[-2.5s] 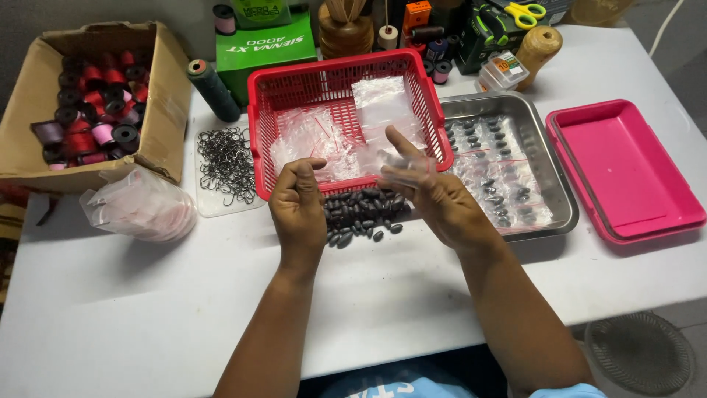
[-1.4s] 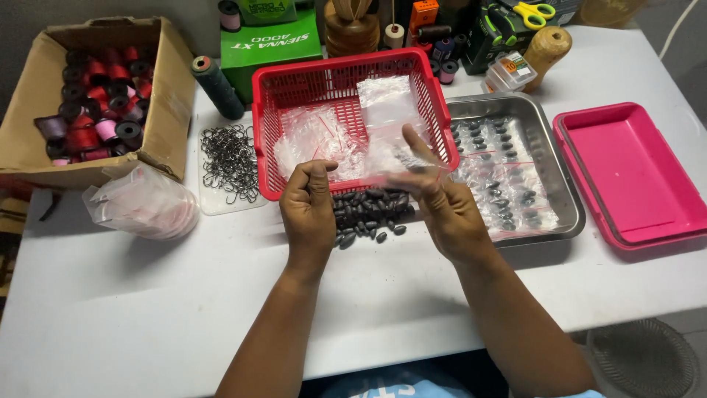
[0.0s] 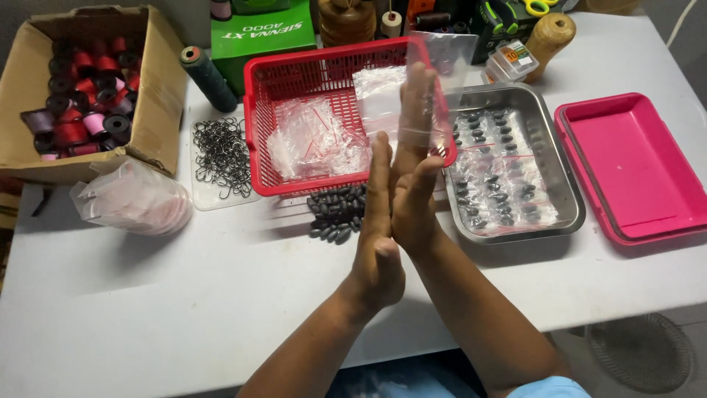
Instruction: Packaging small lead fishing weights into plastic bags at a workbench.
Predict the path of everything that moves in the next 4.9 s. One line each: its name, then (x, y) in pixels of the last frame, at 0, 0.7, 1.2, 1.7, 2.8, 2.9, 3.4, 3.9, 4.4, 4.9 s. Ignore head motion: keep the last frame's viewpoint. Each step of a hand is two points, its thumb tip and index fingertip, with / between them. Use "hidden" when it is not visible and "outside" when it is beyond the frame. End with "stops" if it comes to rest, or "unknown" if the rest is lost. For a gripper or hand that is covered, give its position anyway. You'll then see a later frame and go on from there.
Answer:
small clear zip bag with red seal line: (425, 99) (398, 153) (389, 161) (385, 209) (353, 162) (348, 159) (362, 197) (353, 193) (359, 186) (365, 186)
dark oval lead fishing weight: hidden (365, 196) (382, 229) (394, 260) (409, 236) (416, 236) (452, 236) (434, 136) (391, 102) (368, 138)
left hand: (379, 250)/(378, 146) (273, 164)/(230, 88) (360, 181)/(300, 110) (378, 223)/(392, 187) (374, 172)/(364, 147) (369, 173)/(362, 133) (333, 162)/(386, 157) (328, 161)/(384, 160) (329, 154)/(391, 160) (335, 159)/(392, 165)
right hand: (440, 167)/(421, 73) (368, 206)/(349, 162) (385, 244)/(371, 155) (396, 262)/(387, 246) (417, 247)/(389, 171) (425, 245)/(393, 175) (455, 250)/(412, 174) (443, 137)/(437, 125) (394, 110)/(390, 103) (371, 139)/(369, 141)

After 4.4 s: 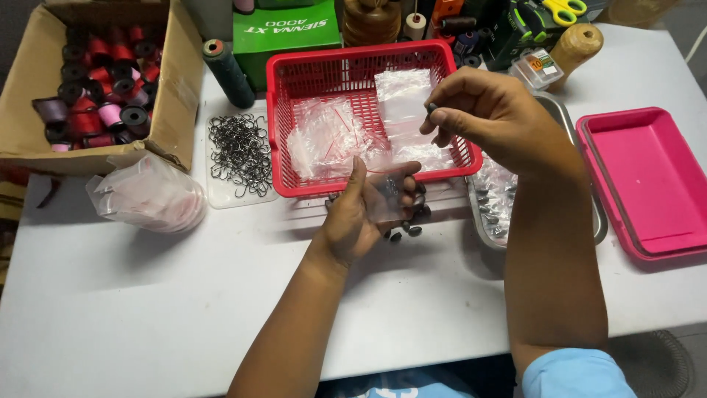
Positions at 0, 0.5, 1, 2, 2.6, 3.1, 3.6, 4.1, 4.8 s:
small clear zip bag with red seal line: (386, 191) (392, 191) (390, 193) (415, 165) (411, 164) (399, 165) (394, 174) (395, 175) (392, 163)
dark oval lead fishing weight: (431, 108) (403, 143) (395, 169) (418, 181) (413, 181) hidden hidden hidden hidden
left hand: (357, 157)/(418, 166) (363, 163)/(419, 171) (359, 162)/(410, 169) (413, 190)/(407, 178) (402, 186)/(399, 184) (394, 176)/(393, 174) (385, 173)/(389, 171) (384, 169)/(387, 171) (380, 171)/(381, 170)
right hand: (434, 117)/(429, 109) (407, 145)/(403, 146) (392, 169)/(388, 163) (431, 159)/(429, 158) (431, 160)/(428, 160) (407, 162)/(392, 112) (403, 172)/(396, 169) (402, 169)/(396, 167) (402, 178)/(397, 172)

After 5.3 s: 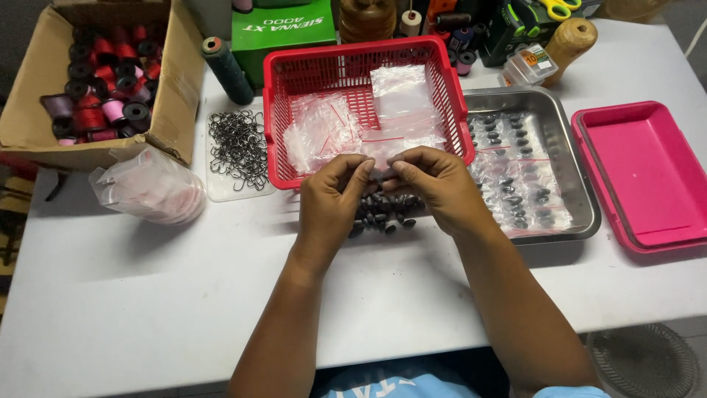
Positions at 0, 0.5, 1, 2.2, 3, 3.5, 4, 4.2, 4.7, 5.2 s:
small clear zip bag with red seal line: (382, 153) (382, 158) (382, 161) (384, 170) (388, 170) (388, 177) stops
left hand: (366, 164)/(372, 165) (365, 165)/(371, 167) (361, 163)/(367, 167) (365, 167)/(371, 165) (374, 167)/(376, 166) (381, 167)/(383, 169) (386, 171)/(387, 173) stops

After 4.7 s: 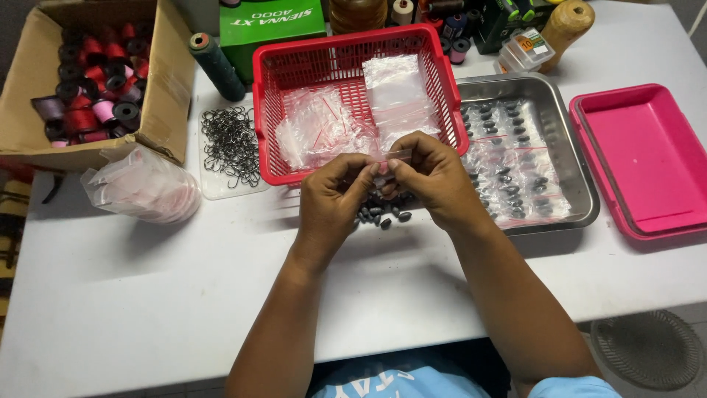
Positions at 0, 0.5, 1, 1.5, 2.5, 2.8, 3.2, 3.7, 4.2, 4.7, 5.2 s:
left hand: (378, 162)/(380, 165) (377, 163)/(379, 166) (384, 169)/(378, 160) (381, 168)/(376, 170) (374, 168)/(372, 171) (375, 167)/(370, 169) (368, 161)/(364, 164) (367, 169)/(385, 152) (378, 160)/(376, 159) (378, 167)/(377, 172) (376, 169)/(377, 174)
right hand: (389, 165)/(388, 158) (392, 164)/(390, 160) (387, 168)/(386, 162) (383, 171)/(384, 163) (388, 175)/(388, 173) (390, 173)/(388, 169) (392, 158)/(393, 146) (392, 156)/(383, 143) (381, 167)/(376, 157) (382, 168)/(385, 162) (379, 173)/(378, 168)

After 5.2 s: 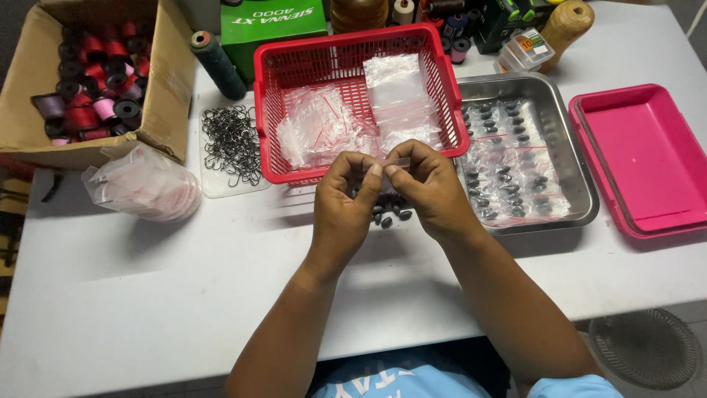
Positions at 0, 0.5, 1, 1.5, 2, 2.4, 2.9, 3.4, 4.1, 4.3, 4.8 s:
left hand: (377, 167)/(379, 172) (373, 163)/(375, 172) (369, 164)/(371, 173) (376, 168)/(376, 173) (376, 162)/(377, 167) (377, 159)/(378, 165) (376, 158)/(377, 165) (373, 159)/(374, 165) (378, 163)/(376, 161) (367, 154)/(373, 159) (370, 157)/(378, 157)
right hand: (381, 171)/(379, 166) (383, 167)/(383, 163) (391, 167)/(391, 164) (400, 159)/(399, 157) (393, 158)/(391, 155) (389, 160)/(388, 156) (391, 157)/(389, 154) (390, 155)/(385, 153) (386, 159)/(379, 153) (390, 154)/(381, 149) (395, 155)/(388, 151)

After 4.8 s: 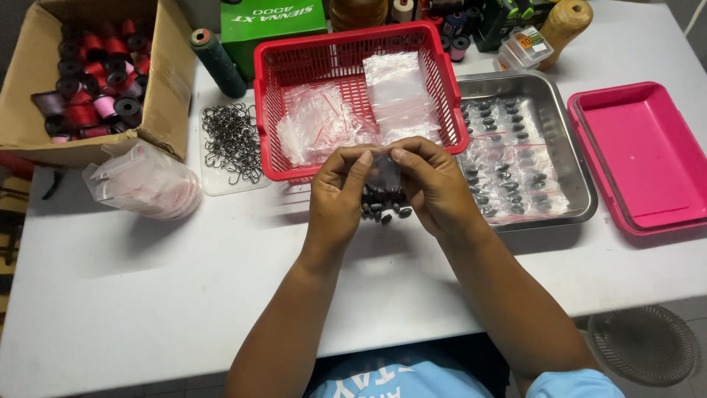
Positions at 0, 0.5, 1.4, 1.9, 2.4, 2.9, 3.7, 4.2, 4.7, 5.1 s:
small clear zip bag with red seal line: (382, 169) (381, 167) (382, 160) (382, 165) (383, 168) (382, 168) (379, 168) (381, 167) (406, 158) (405, 153)
dark oval lead fishing weight: (383, 164) (386, 161) hidden hidden hidden hidden hidden hidden (409, 147) (411, 144)
left hand: (370, 153)/(378, 154) (365, 149)/(380, 149) (374, 155)/(379, 150) (379, 159)/(381, 163) (374, 155)/(378, 160) (368, 154)/(372, 159) (381, 159)/(377, 157) (370, 154)/(374, 157) (415, 187)/(405, 158) (420, 184)/(412, 177)
right hand: (395, 152)/(388, 148) (397, 152)/(388, 146) (390, 155)/(392, 148) (384, 162)/(386, 155) (391, 157)/(386, 152) (391, 154)/(379, 149) (388, 157)/(381, 149) (391, 154)/(385, 146) (427, 136)/(419, 130) (430, 137)/(420, 122)

